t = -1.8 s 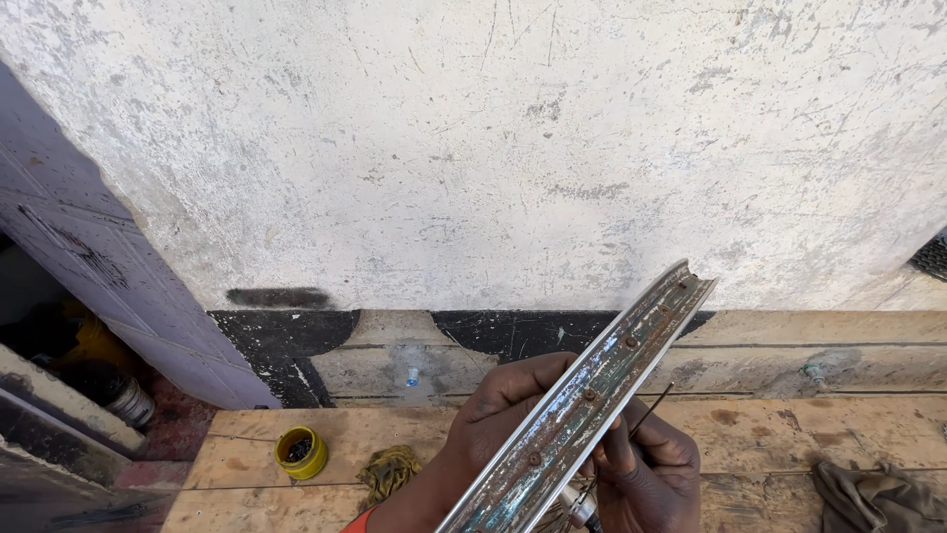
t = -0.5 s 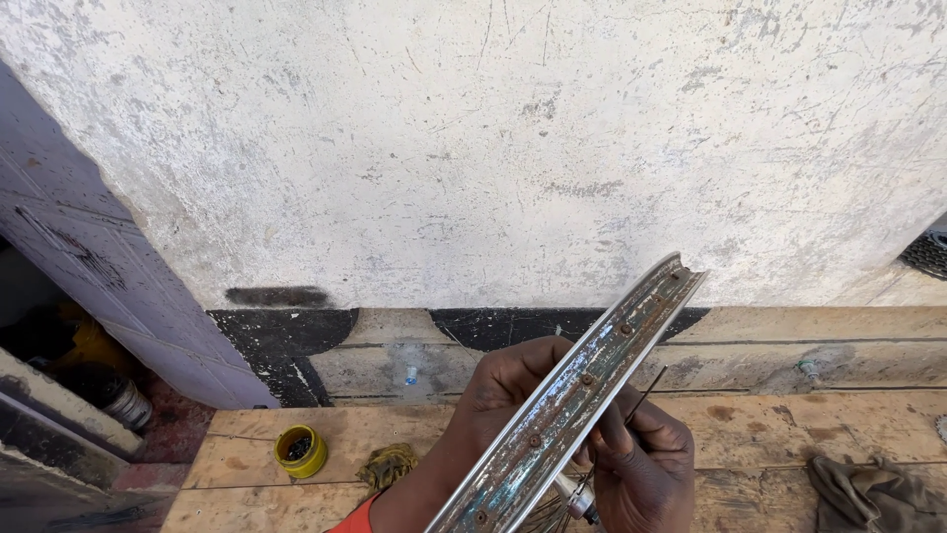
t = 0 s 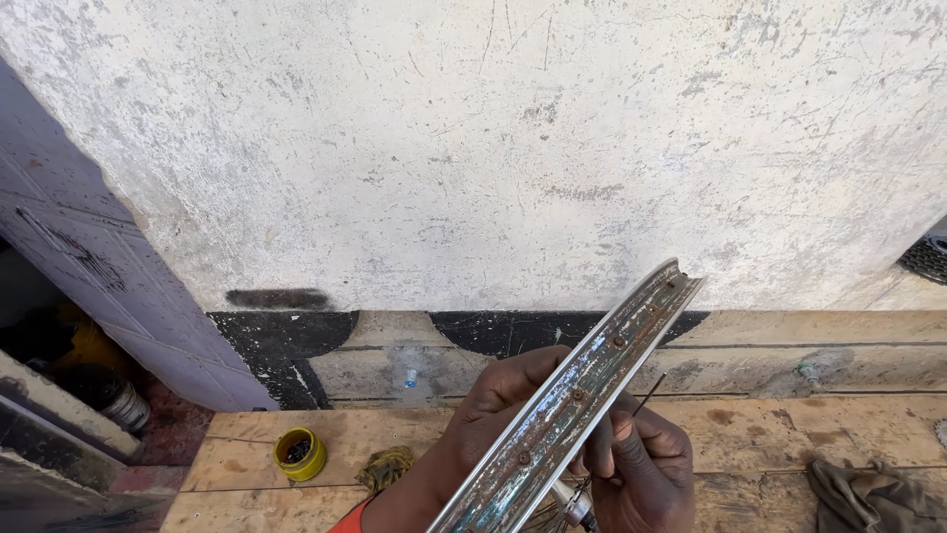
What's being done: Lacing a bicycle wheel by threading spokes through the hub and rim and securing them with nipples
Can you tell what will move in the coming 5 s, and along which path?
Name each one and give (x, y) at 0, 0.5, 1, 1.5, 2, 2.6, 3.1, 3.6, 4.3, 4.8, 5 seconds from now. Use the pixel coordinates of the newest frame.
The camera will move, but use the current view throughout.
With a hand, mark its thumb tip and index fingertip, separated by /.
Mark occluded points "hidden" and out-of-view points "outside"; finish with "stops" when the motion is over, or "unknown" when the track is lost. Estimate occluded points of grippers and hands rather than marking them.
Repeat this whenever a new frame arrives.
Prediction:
metal bicycle wheel with rusty rim: (565, 410) (528, 420) (522, 440) (504, 442) (500, 447) (501, 462) (508, 465) (564, 422) (560, 438) (566, 431) (564, 428)
left hand: (581, 396)/(617, 409) (588, 379)/(569, 329) (608, 394)/(611, 328) (591, 405)/(548, 370) (600, 383)/(561, 310) (595, 413)/(602, 307) (617, 447)/(634, 418) (590, 479)/(615, 440) (579, 502)/(608, 450) (574, 499)/(615, 445) (577, 494)/(609, 446)
right hand: (619, 414)/(597, 475) (589, 422)/(563, 446) (621, 380)/(591, 412) (583, 411)/(558, 398) (643, 436)/(633, 407) (626, 408)/(613, 443) (641, 437)/(636, 441) (739, 501)/(720, 445) (618, 506)/(608, 454) (670, 524)/(602, 433) (759, 417)/(731, 385)

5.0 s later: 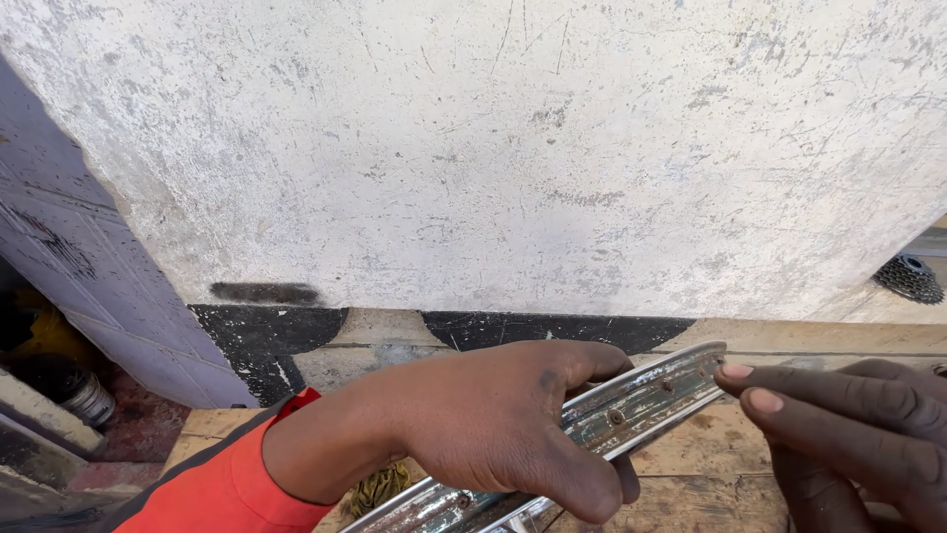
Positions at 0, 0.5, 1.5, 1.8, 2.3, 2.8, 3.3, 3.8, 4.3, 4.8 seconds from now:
metal bicycle wheel with rusty rim: (589, 432) (542, 453) (537, 449) (535, 449) (527, 442) (524, 437) (525, 439) (545, 412) (609, 420) (616, 432)
thin metal spoke: hidden hidden (586, 403) (574, 393) (573, 385) (567, 381) (566, 382) hidden hidden hidden
left hand: (609, 500)/(631, 451) (620, 458)/(633, 430) (620, 344)/(584, 390) (615, 346)/(607, 384) (603, 334)/(595, 376) (595, 324)/(563, 374) (599, 333)/(594, 376) (600, 341)/(559, 390) (619, 387)/(634, 401) (639, 425)/(645, 418)
right hand: (775, 424)/(749, 392) (607, 444)/(585, 398) (586, 420)/(593, 397) (576, 411)/(574, 375) (577, 404)/(570, 373) (572, 396)/(565, 364) (568, 403)/(566, 370) (579, 399)/(569, 390) (619, 441)/(632, 442) (607, 449)/(618, 470)

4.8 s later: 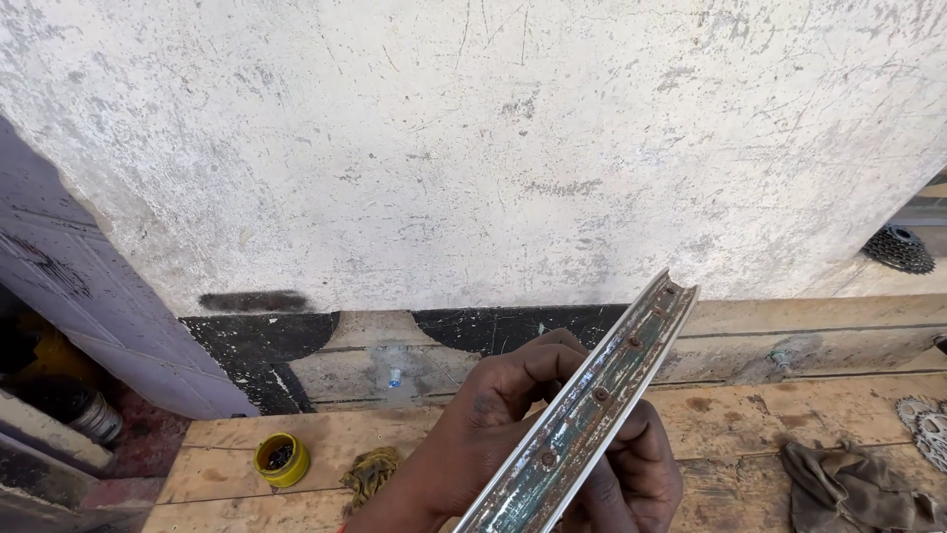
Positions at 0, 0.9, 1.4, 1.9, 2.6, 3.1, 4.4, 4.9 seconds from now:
metal bicycle wheel with rusty rim: (580, 417) (578, 429) (580, 435) (572, 428) (572, 428) (574, 431) (483, 439) (470, 428)
thin metal spoke: hidden hidden hidden hidden hidden hidden (550, 392) (517, 367)
left hand: (597, 410)/(607, 402) (600, 423)/(610, 423) (596, 418)/(616, 429) (596, 418)/(589, 416) (598, 417)/(602, 420) (611, 427)/(615, 429) (525, 311)/(562, 330) (452, 409)/(498, 324)
right hand: (575, 435)/(586, 455) (578, 446)/(586, 477) (576, 453)/(591, 487) (569, 443)/(540, 454) (576, 436)/(553, 456) (583, 435)/(580, 501) (537, 414)/(547, 423) (514, 416)/(481, 460)

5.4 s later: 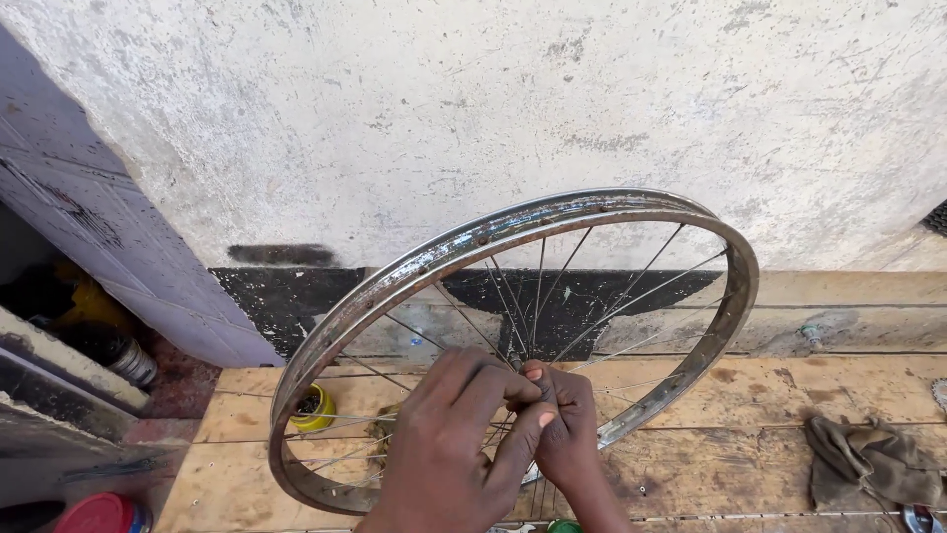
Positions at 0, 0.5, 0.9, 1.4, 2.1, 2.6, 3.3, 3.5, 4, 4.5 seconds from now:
metal bicycle wheel with rusty rim: (515, 352) (513, 344) (518, 349) (532, 343) (547, 344) (558, 346) (577, 346) (583, 345) (576, 344) (565, 341)
thin metal spoke: (537, 311) (550, 355) (559, 387) (570, 425) (605, 429) (620, 427) (681, 365) (674, 372) (664, 354) (657, 333)
left hand: (543, 404)/(526, 401) (540, 363)/(564, 365) (552, 372)/(582, 377) (557, 380)/(583, 370) (590, 372)/(615, 372) (616, 378)/(634, 378) (623, 398)/(629, 407) (612, 403)/(622, 409) (615, 400)/(609, 412) (605, 395)/(595, 412)
right hand: (533, 371)/(532, 420) (582, 378)/(559, 367) (562, 415)/(552, 408) (590, 429)/(581, 430) (623, 438)/(620, 437) (631, 439)/(637, 409) (670, 388)/(639, 376) (649, 397)/(640, 371) (632, 405)/(627, 395) (571, 405)/(570, 370)

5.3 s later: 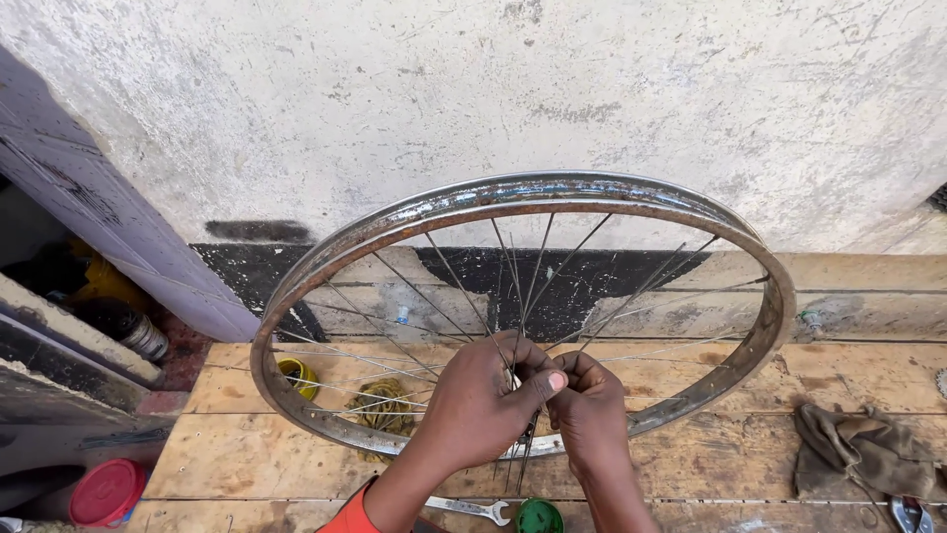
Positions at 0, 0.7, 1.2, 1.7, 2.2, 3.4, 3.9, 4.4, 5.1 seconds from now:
metal bicycle wheel with rusty rim: (522, 320) (526, 311) (528, 311) (528, 312) (535, 317) (529, 322) (588, 301) (615, 297) (631, 265)
thin metal spoke: (621, 305) (616, 283) (615, 287) (625, 288) (637, 300) (613, 353) (641, 306) (651, 326) (699, 331)
left hand: (559, 379)/(551, 388) (558, 360)/(549, 370) (556, 361)/(547, 374) (559, 364)/(552, 372) (568, 370)/(563, 381) (543, 384)/(551, 401) (589, 340)/(610, 347) unknown
right hand: (541, 394)/(552, 383) (543, 396)/(543, 379) (536, 405)/(535, 387) (533, 398)/(533, 401) (559, 390)/(554, 374) (559, 370)/(574, 342) (605, 331)/(625, 325) (607, 340)/(632, 337) (628, 330)/(648, 322)

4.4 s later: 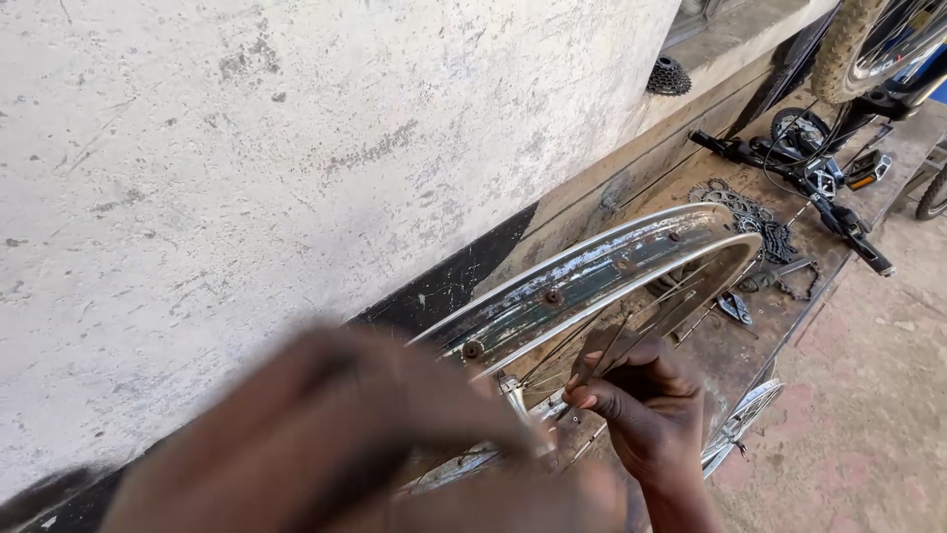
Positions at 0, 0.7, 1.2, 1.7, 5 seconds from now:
metal bicycle wheel with rusty rim: (555, 341) (573, 318) (624, 343) (657, 350) (685, 291)
thin metal spoke: (607, 352) (642, 327) hidden hidden hidden
right hand: (576, 389)/(599, 373) (580, 361)/(593, 343) (622, 392)/(629, 369) (610, 486)/(613, 473) unknown

